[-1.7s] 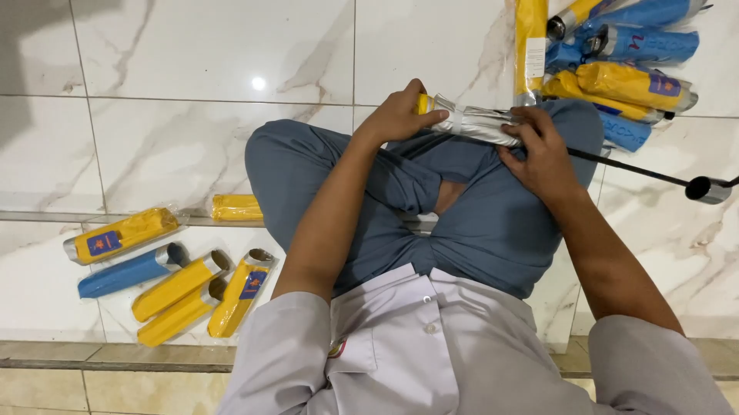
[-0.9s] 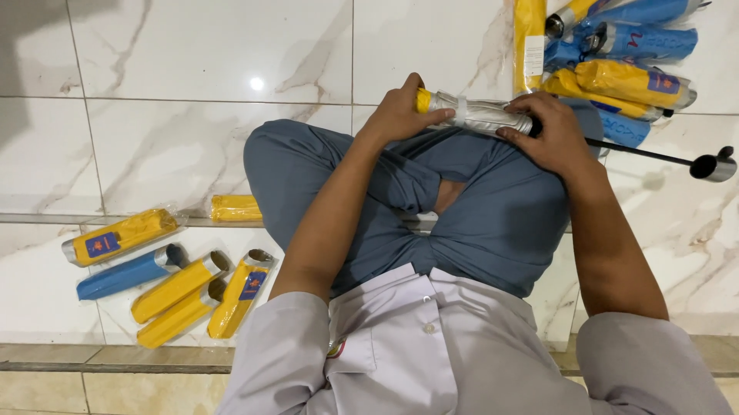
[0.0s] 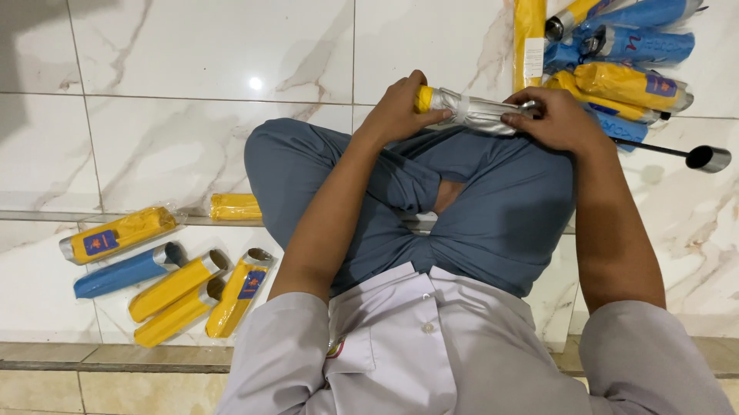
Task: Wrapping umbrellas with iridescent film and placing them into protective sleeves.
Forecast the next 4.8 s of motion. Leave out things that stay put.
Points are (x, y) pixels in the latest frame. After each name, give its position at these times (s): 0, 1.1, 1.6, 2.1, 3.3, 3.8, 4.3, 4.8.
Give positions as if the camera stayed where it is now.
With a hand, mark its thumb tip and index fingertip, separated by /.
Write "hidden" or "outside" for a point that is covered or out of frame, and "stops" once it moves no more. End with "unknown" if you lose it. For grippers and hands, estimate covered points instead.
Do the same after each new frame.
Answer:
folded silver and yellow umbrella: (479, 112) (479, 114) (480, 117) (478, 111) (368, 71) (407, 139) (437, 71) (444, 75)
left hand: (451, 115)/(426, 99) (452, 123)/(429, 102) (445, 120)/(425, 106) (449, 119)/(429, 98) (380, 54)/(353, 48) (422, 210)/(410, 173) (468, 122)/(458, 107) (489, 97)/(488, 79)
right hand: (505, 119)/(508, 103) (498, 131)/(506, 106) (496, 141)/(500, 106) (493, 129)/(501, 101) (418, 99)/(416, 67) (389, 112)/(369, 100) (546, 25)/outside (416, 58)/(397, 34)

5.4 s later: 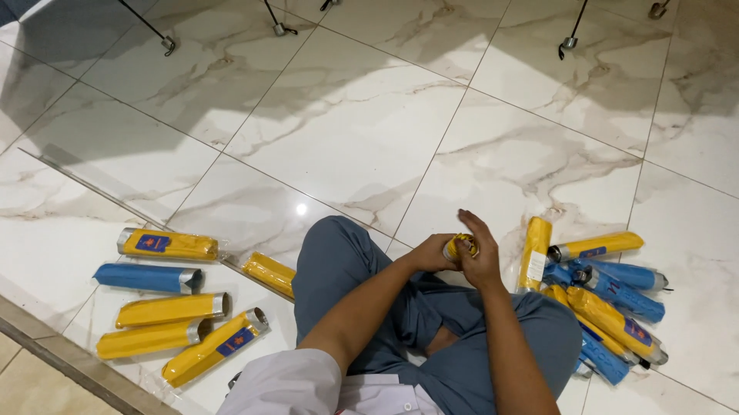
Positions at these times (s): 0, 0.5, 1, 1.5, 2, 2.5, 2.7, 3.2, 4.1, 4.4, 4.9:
folded silver and yellow umbrella: (458, 249) (434, 230) (439, 239) (443, 247) (439, 252) stops
yellow umbrella sleeve in clear plastic: (216, 347) (216, 347) (216, 347) (216, 347) (216, 347) (216, 347) (216, 347) (214, 344) (328, 240) (410, 211) (425, 200)
left hand: (464, 271)/(466, 251) (444, 213)/(434, 207) (435, 231)/(409, 213) (435, 240)/(410, 216) (409, 232)/(401, 204) (273, 263)/(262, 250) (249, 291)/(239, 279) (254, 335)/(249, 309) (383, 252)/(382, 231) (434, 248)/(450, 220) (416, 227)/(418, 208)
right hand: (456, 237)/(458, 215) (432, 258)/(443, 232) (450, 263)/(456, 245) (450, 263)/(458, 244) (397, 226)/(403, 215) (265, 270)/(261, 259) (251, 303)/(238, 287) (249, 324)/(243, 306) (378, 257)/(388, 228) (436, 240)/(453, 222) (433, 235)/(433, 207)

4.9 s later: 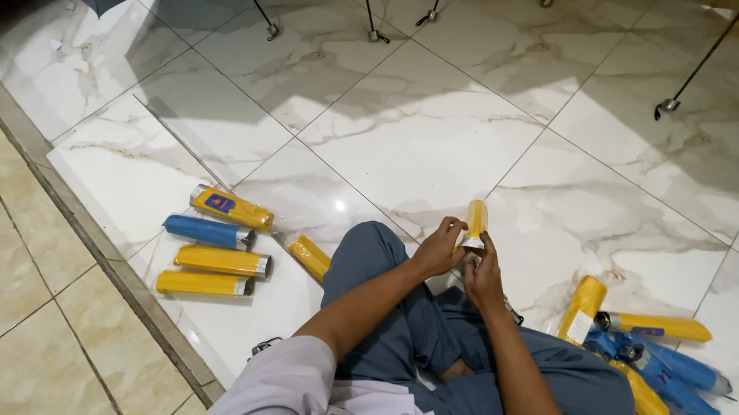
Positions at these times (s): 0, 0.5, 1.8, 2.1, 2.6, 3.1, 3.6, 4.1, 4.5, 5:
folded silver and yellow umbrella: (471, 271) (471, 271) (471, 271) (471, 271) (471, 271) (471, 271) (480, 275) (502, 279) (508, 271) (503, 270)
yellow umbrella sleeve in clear plastic: (476, 226) (483, 221) (475, 221) (478, 222) (472, 220) (470, 216) (469, 211) (468, 202) (475, 206) (478, 211)
left hand: (460, 249)/(467, 231) (470, 253)/(472, 236) (463, 250)/(469, 227) (459, 249)/(467, 237) (469, 252)/(475, 239) (462, 246)/(464, 237) (461, 237)/(460, 232) (460, 226)/(459, 222) (465, 232)/(465, 228) (466, 241)/(467, 235)
right hand: (475, 262)/(482, 235) (484, 255)/(486, 237) (477, 257)/(484, 234) (476, 256)/(483, 241) (482, 257)/(486, 235) (480, 260)/(500, 245) (466, 281)/(477, 263) (482, 289)/(485, 265) (479, 274)/(491, 248) (476, 269)/(487, 239)

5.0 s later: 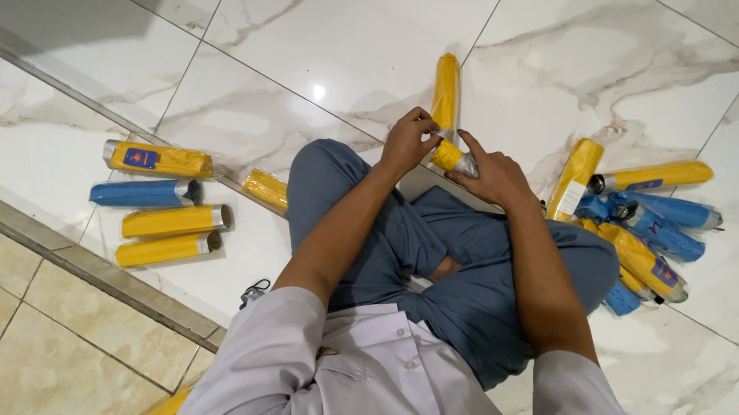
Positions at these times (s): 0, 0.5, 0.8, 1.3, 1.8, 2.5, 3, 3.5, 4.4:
folded silver and yellow umbrella: (478, 174) (480, 168) (476, 170) (479, 169) (481, 178) (477, 182) (483, 183) (486, 180) (494, 172)
yellow umbrella sleeve in clear plastic: (446, 96) (426, 98) (428, 95) (436, 94) (443, 93) (439, 98) (422, 105) (438, 89) (435, 75)
left hand: (437, 137)/(437, 130) (432, 148)/(438, 132) (436, 140)/(439, 134) (435, 146)/(438, 136) (439, 153)/(434, 150) (436, 154)/(433, 152) (444, 155)/(441, 158) (447, 150)/(446, 151) (448, 143)/(445, 145)
right hand: (449, 176)/(459, 134) (454, 166)/(463, 128) (453, 176)/(458, 132) (454, 169)/(456, 134) (457, 165)/(462, 133) (453, 167)/(457, 134) (453, 169)/(464, 145) (455, 162)/(471, 141) (454, 154)/(473, 132)

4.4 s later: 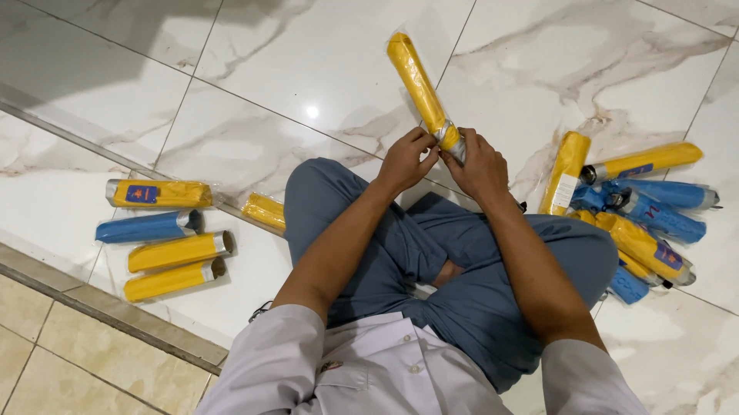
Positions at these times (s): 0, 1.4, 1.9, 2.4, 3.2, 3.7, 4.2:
folded silver and yellow umbrella: (473, 168) (458, 172) (459, 173) (461, 176) (462, 175) stops
yellow umbrella sleeve in clear plastic: (418, 84) (380, 96) (383, 93) (385, 93) (398, 93) (421, 92) (409, 101)
left hand: (438, 147)/(435, 150) (387, 97)/(388, 100) (391, 101)/(390, 102) (392, 100)/(391, 98) (393, 102)/(386, 112) (421, 140)/(426, 137) (422, 149)/(426, 143)
right hand: (445, 157)/(461, 134) (428, 165)/(436, 130) (432, 166)/(440, 128) (432, 167)/(437, 135) stops

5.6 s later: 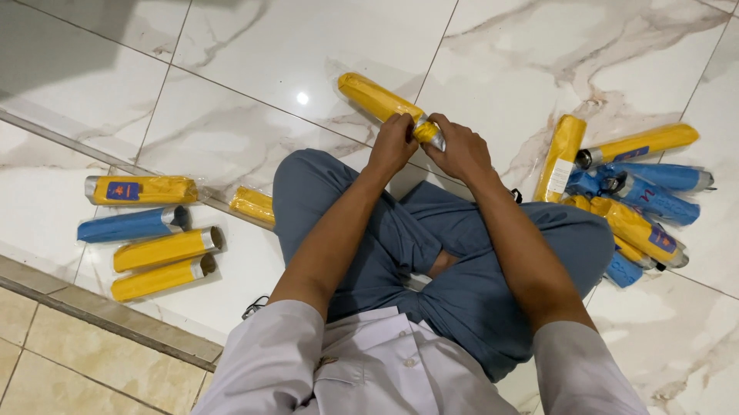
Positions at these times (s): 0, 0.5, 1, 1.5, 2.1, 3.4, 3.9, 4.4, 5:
folded silver and yellow umbrella: (460, 158) (459, 157) (456, 155) (455, 155) (455, 150) (452, 168) (447, 158) (430, 149) (428, 148)
yellow umbrella sleeve in clear plastic: (381, 100) (381, 101) (377, 100) (390, 93) (408, 79) (382, 104) (373, 102) (351, 95) (345, 95)
left hand: (414, 142)/(413, 132) (414, 131)/(413, 129) (410, 134)/(410, 122) (411, 130)/(412, 127) (419, 134)/(418, 132) (430, 123)/(412, 118) (421, 115)/(405, 113) (398, 105)/(391, 105) (390, 103)/(387, 103)
right hand: (429, 148)/(430, 121) (427, 147)/(431, 122) (428, 146)/(429, 109) (426, 145)/(434, 121) (431, 140)/(446, 125) (426, 158)/(444, 133) (458, 176)/(460, 163) (449, 182)/(467, 155) (456, 171)/(471, 149)

